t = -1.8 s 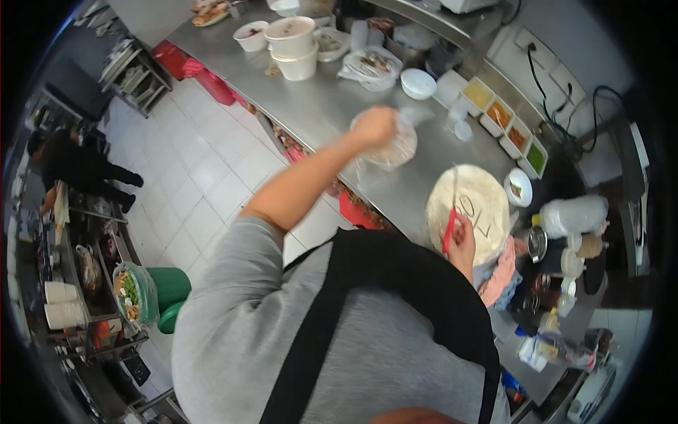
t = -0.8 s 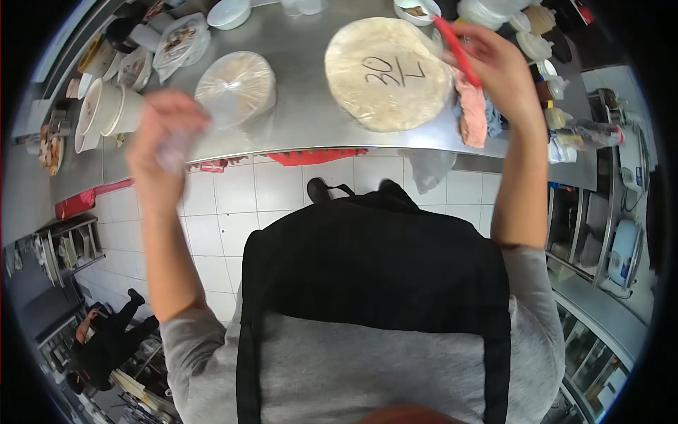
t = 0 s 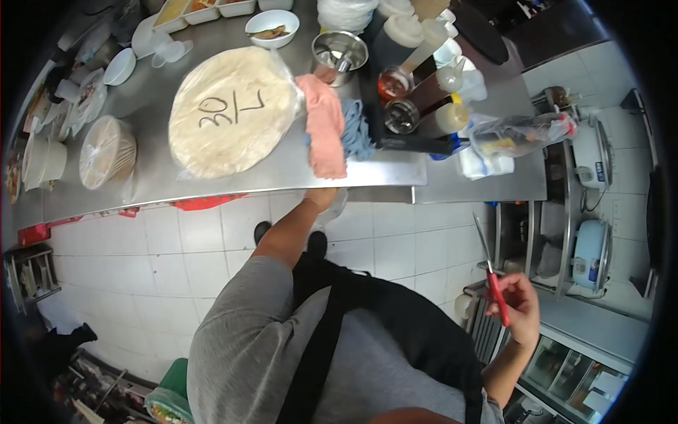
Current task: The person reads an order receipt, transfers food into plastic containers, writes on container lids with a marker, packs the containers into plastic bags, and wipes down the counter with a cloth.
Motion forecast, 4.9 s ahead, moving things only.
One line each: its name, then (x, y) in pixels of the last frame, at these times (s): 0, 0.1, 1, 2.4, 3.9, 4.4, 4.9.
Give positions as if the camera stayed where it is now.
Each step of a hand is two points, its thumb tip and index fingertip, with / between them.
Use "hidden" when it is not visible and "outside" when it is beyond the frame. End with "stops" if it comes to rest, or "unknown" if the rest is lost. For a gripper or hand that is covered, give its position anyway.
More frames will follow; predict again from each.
red-handled scissors: (492, 278) (531, 251) (453, 53) hidden hidden hidden hidden
food tub tied in a clear plastic bag: (108, 153) (108, 153) (108, 153) (78, 146) (68, 146) stops
white paper bowl of meat and onions: (31, 176) (31, 176) (31, 176) (31, 176) (53, 207) (114, 147) (115, 173)
pink cloth: (324, 125) (324, 125) (324, 125) (324, 125) (324, 125) (305, 119) (103, 109)
left hand: (335, 182)/(335, 174) (330, 176)/(328, 170) (250, 266)/(246, 254) (36, 247)/(39, 240) (39, 210)/(38, 213) (90, 146)/(90, 144) (95, 145)/(98, 140)
right hand: (494, 298)/(501, 281) (532, 270)/(537, 258) (473, 36)/(470, 37) (66, 156)/(80, 155) (218, 211)/(228, 204) (345, 100)/(356, 98) (89, 106)/(88, 108)

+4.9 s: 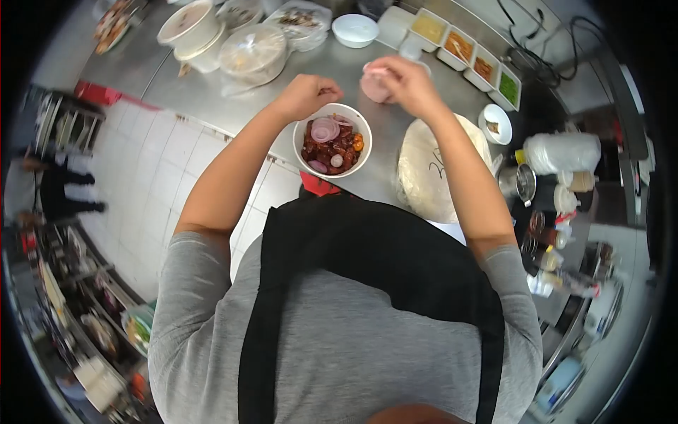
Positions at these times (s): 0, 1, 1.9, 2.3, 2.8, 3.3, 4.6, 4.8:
white paper bowl of meat and onions: (332, 141) (318, 103) (318, 100) (325, 108) (324, 96) (327, 102) stops
pink cloth: (376, 84) (379, 98) (375, 98) (362, 97) (373, 102) (516, 223) (504, 222) (504, 222)
left hand: (332, 99)/(336, 97) (278, 105)/(274, 104) (285, 82)/(282, 79) (330, 81)/(333, 76) (293, 83)/(289, 78) (297, 143)/(302, 136) (222, 153)/(215, 144) (212, 154)/(206, 145)
right hand: (380, 74)/(374, 73) (391, 87)/(385, 83) (388, 97)/(383, 95) (358, 91)/(350, 83) (372, 121)/(373, 113) (520, 231)/(531, 236) unknown

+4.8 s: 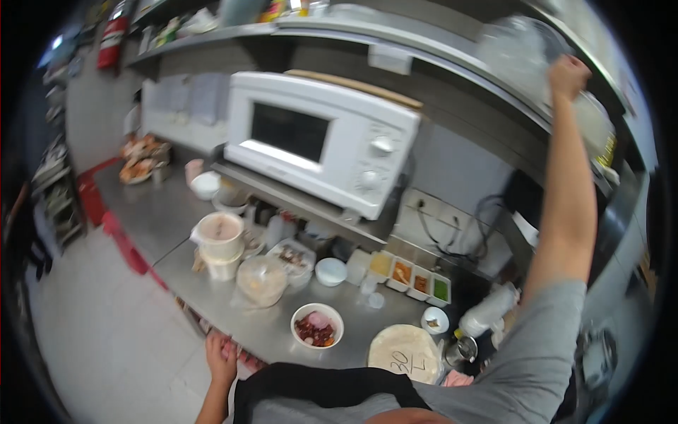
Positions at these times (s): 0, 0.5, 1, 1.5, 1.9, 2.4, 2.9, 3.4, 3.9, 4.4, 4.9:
clear round plastic lid: (551, 45) (446, 202) (317, 326) stops
left hand: (232, 347)/(228, 340) (221, 359)/(216, 349) (284, 345)/(264, 320) (336, 344)/(313, 301) (335, 344)/(319, 302) (285, 341)/(263, 316) unknown
right hand: (562, 54)/(571, 59) (562, 79)/(558, 55) (327, 304)/(326, 303) (334, 304)/(331, 305) (333, 308)/(329, 310) (330, 314)/(331, 300) (263, 379)/(256, 376) (247, 366)/(238, 360) stops

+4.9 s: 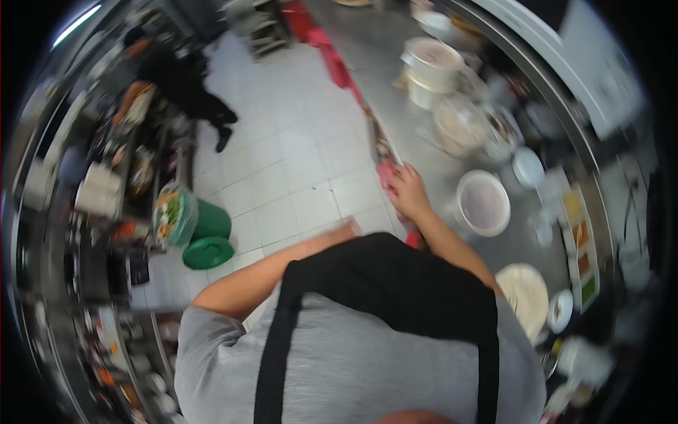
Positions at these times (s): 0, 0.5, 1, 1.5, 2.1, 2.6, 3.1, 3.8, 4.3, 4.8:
white paper bowl of meat and onions: (480, 204) (480, 204) (480, 204) (480, 204) (480, 204) (480, 204) (480, 204) (480, 204) (480, 204) (481, 227)
clear round plastic lid: (483, 202) (483, 202) (483, 202) (483, 202) (483, 202) (483, 202) (483, 202) (483, 202) (483, 202) (482, 226)
strip of clear tape: hidden hidden hidden hidden hidden hidden hidden (493, 194) (488, 193) (486, 229)
left hand: (356, 231)/(355, 222) (433, 186)/(434, 168) (462, 218)/(462, 219) (470, 393)/(458, 396) outside outside outside (454, 173)/(443, 154) (457, 172)/(458, 154) (472, 193)/(481, 205)
right hand: (390, 191)/(389, 178) (468, 197)/(490, 177) outside outside outside outside outside (521, 235)/(529, 227) (512, 222)/(520, 220) (498, 247)/(500, 249)

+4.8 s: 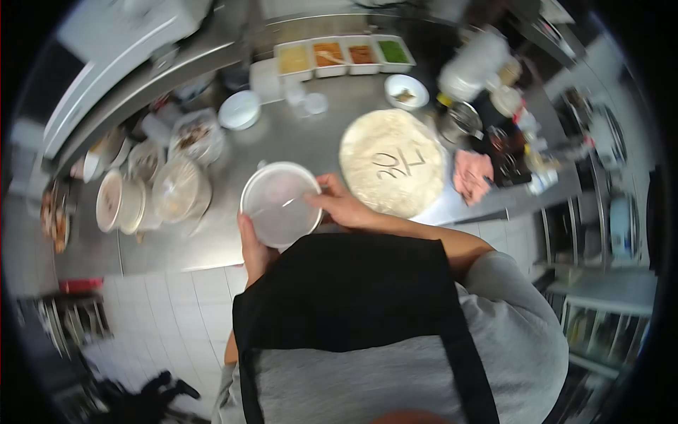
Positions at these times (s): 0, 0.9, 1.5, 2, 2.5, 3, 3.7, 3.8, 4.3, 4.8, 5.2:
white paper bowl of meat and onions: (282, 206) (299, 191) stops
clear round plastic lid: (281, 205) (299, 190) stops
black marker pen: hidden hidden (545, 17) (549, 18) (591, 50) (408, 188) (306, 179) (304, 180) (311, 171) (316, 167) (318, 164)
black marker cap: hidden hidden hidden (545, 9) (580, 29) (387, 224) (327, 241) stops
left hand: (241, 217)/(258, 200) (221, 226)/(178, 219) (306, 191)/(275, 156) (326, 202)/(301, 170) (381, 228)/(370, 214) (396, 227)/(381, 219) (332, 249)/(321, 240) stops
right hand: (305, 196)/(311, 186) (357, 201)/(346, 200) (403, 202)/(390, 196) (565, 38)/(568, 33) (601, 80)/(608, 79) (405, 164)/(390, 183) (280, 190)/(292, 189) (280, 191)/(292, 190) (287, 180)/(299, 180) (290, 173)/(303, 176) (296, 167)/(308, 169)

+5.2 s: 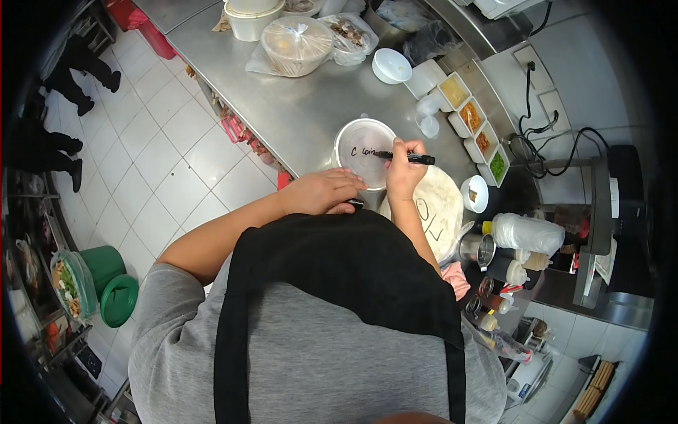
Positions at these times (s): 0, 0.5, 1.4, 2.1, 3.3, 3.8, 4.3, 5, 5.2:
white paper bowl of meat and onions: (366, 155) (366, 155) (370, 157) (301, 26) (284, 38) stops
clear round plastic lid: (367, 154) (367, 154) (374, 157) (303, 12) (280, 23) stops
black marker pen: (405, 157) (429, 209) (599, 264) hidden hidden hidden hidden hidden hidden
black marker cap: (355, 204) (397, 208) hidden hidden hidden hidden hidden hidden hidden
red carrier bag: (283, 179) (283, 179) (283, 179) (283, 179) (283, 179) (283, 179) (300, 216) (197, 261) (163, 235)
left hand: (352, 211)/(351, 197) (393, 218)/(395, 205) (364, 129)/(359, 123) (270, 4)/(273, 9) (282, 157)/(285, 127) (263, 308)/(262, 292) (230, 311)/(229, 302) (171, 298)/(178, 256) (138, 304)/(138, 263)
right hand: (398, 139)/(402, 151) (414, 193)/(416, 203) (601, 267)/(605, 265) unknown

